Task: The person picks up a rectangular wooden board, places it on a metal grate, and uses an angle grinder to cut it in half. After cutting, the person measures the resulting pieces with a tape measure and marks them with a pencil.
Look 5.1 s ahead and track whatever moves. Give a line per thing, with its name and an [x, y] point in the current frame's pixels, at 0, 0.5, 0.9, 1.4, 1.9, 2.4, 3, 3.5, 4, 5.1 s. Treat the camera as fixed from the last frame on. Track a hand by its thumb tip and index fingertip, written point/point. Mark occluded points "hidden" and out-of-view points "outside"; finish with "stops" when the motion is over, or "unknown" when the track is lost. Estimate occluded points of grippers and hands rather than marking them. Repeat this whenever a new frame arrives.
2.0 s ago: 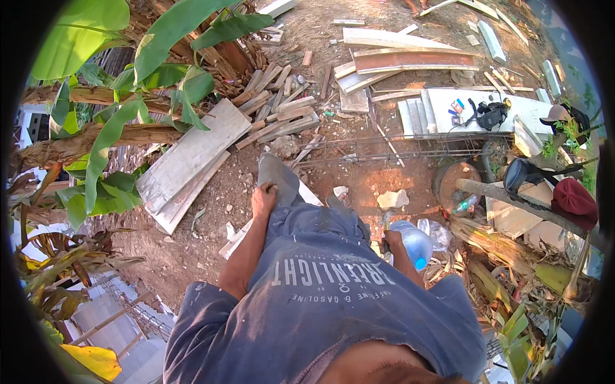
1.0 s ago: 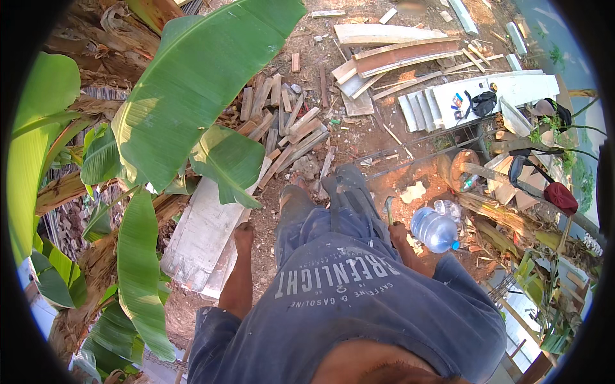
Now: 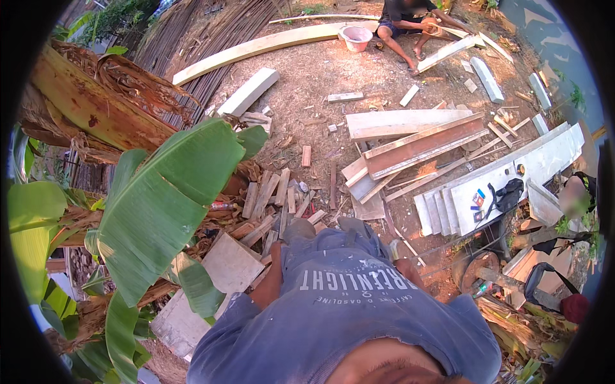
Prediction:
small hammer: [395, 249] [403, 225] [388, 174] [364, 112] [327, 71] [319, 80] [325, 51] [330, 29] [299, 25] hidden
left hand: [281, 248]/[279, 245] [300, 212]/[299, 213] [286, 136]/[287, 137] [296, 97]/[296, 100] [223, 111]/[226, 114] [255, 55]/[256, 58] [278, 44]/[279, 48] [279, 21]/[279, 23] [328, 7]/[330, 9] [334, 18]/[334, 20]
right hand: [391, 266]/[394, 265] [402, 235]/[402, 240] [399, 199]/[400, 204] [368, 122]/[373, 126] [337, 87]/[338, 90] [318, 104]/[317, 109] [305, 88]/[305, 93] [321, 55]/[323, 60] [284, 56]/[281, 58] [266, 47]/[266, 50]

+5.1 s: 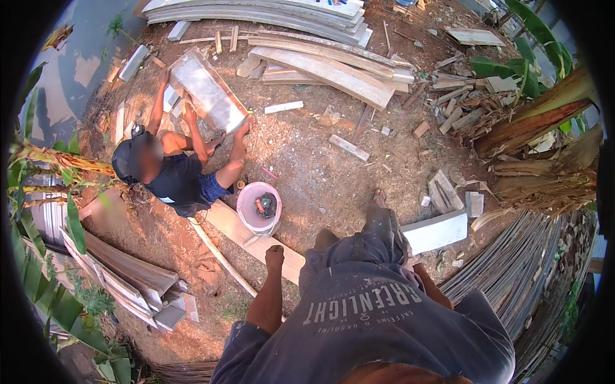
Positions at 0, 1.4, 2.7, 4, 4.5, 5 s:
small hammer: hidden [449, 171] [415, 131] stops
left hand: [280, 249]/[281, 249] [383, 187]/[378, 187] [366, 141]/[358, 141] [352, 129]/[342, 126] [354, 138]/[343, 135] [353, 135]/[343, 134]
right hand: [407, 264]/[406, 265] [449, 196]/[448, 201] [380, 78]/[384, 69] [364, 84]/[368, 75] stops

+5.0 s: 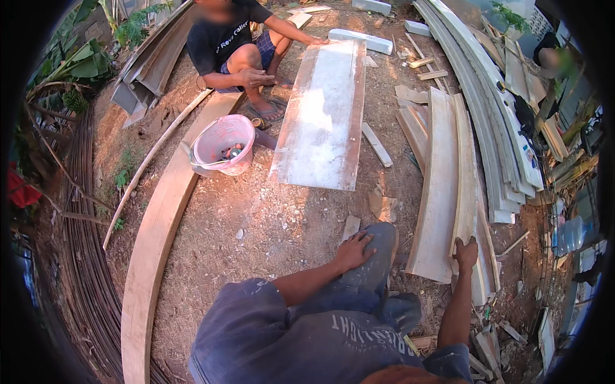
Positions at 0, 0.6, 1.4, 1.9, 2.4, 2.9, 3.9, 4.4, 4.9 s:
rectangular white-stained wooden board: [322, 115] [322, 115] [322, 115] [322, 115] [322, 115] [261, 235] [242, 222] [151, 265] outside
left hand: [374, 251]/[371, 235] [375, 252]/[371, 237] [374, 249]/[370, 235] [342, 235]/[336, 233] [237, 223]/[227, 216] [283, 273]/[271, 272] [211, 259]/[214, 258] [167, 304]/[176, 314] outside
right hand: [457, 241]/[471, 240] [455, 244]/[469, 243] [454, 246]/[472, 244] [456, 245]/[472, 244] [455, 245]/[471, 244] [461, 247]/[476, 246] [454, 248]/[470, 245] [450, 307]/[455, 299] [440, 338]/[439, 338]

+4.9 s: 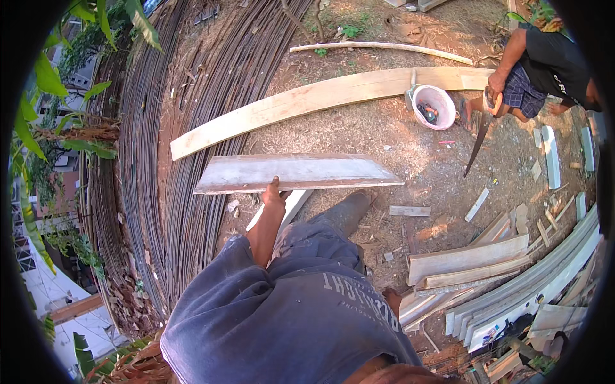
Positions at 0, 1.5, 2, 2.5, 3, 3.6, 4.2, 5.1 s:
rectangular white-stained wooden board: [293, 173] [160, 179] [140, 192] [112, 201] [108, 193] [100, 174] [103, 156] [131, 137]
left hand: [277, 177]/[277, 182] [200, 195]/[210, 198] [168, 216]/[177, 215] [130, 220]/[136, 220] [117, 208]/[123, 210] [108, 182]/[114, 184] [106, 166]/[112, 168] [141, 139]/[146, 139]
right hand: [385, 288]/[384, 289] [260, 87]/[264, 87] [192, 128]/[198, 126] [168, 143]/[174, 142] [138, 138]/[142, 137] [132, 132]/[135, 132] [132, 114]/[135, 114] [155, 97]/[152, 98]

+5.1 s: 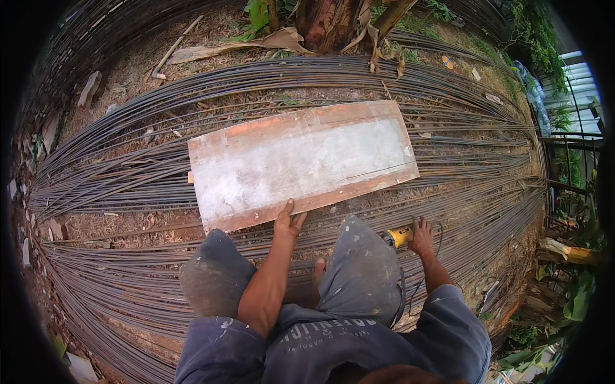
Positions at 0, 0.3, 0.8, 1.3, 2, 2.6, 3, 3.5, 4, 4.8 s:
rectangular white-stained wooden board: [306, 163] [304, 163] [293, 161] [293, 161] [293, 161] [293, 161] [293, 161] [293, 161] [299, 159] [300, 159]
yellow and black angle grinder: [400, 236] [396, 240] [395, 246] [369, 213] [406, 201] [393, 228] [385, 200] [366, 189] [356, 155] [355, 150]
left hand: [292, 198]/[292, 199] [294, 202]/[299, 212] [301, 211]/[301, 215] [359, 217]/[357, 212] [357, 206]/[360, 193] [360, 210]/[357, 206] [342, 228]/[341, 226] [349, 235]/[342, 223] [223, 201]/[206, 201] [234, 204]/[205, 196]
right hand: [411, 243]/[415, 221] [405, 244]/[402, 225] [402, 256]/[408, 244] [365, 200]/[360, 200] [358, 162]/[354, 159] [347, 177]/[345, 173] [374, 179]/[376, 177] [360, 180]/[365, 177] [351, 156]/[357, 151] unknown

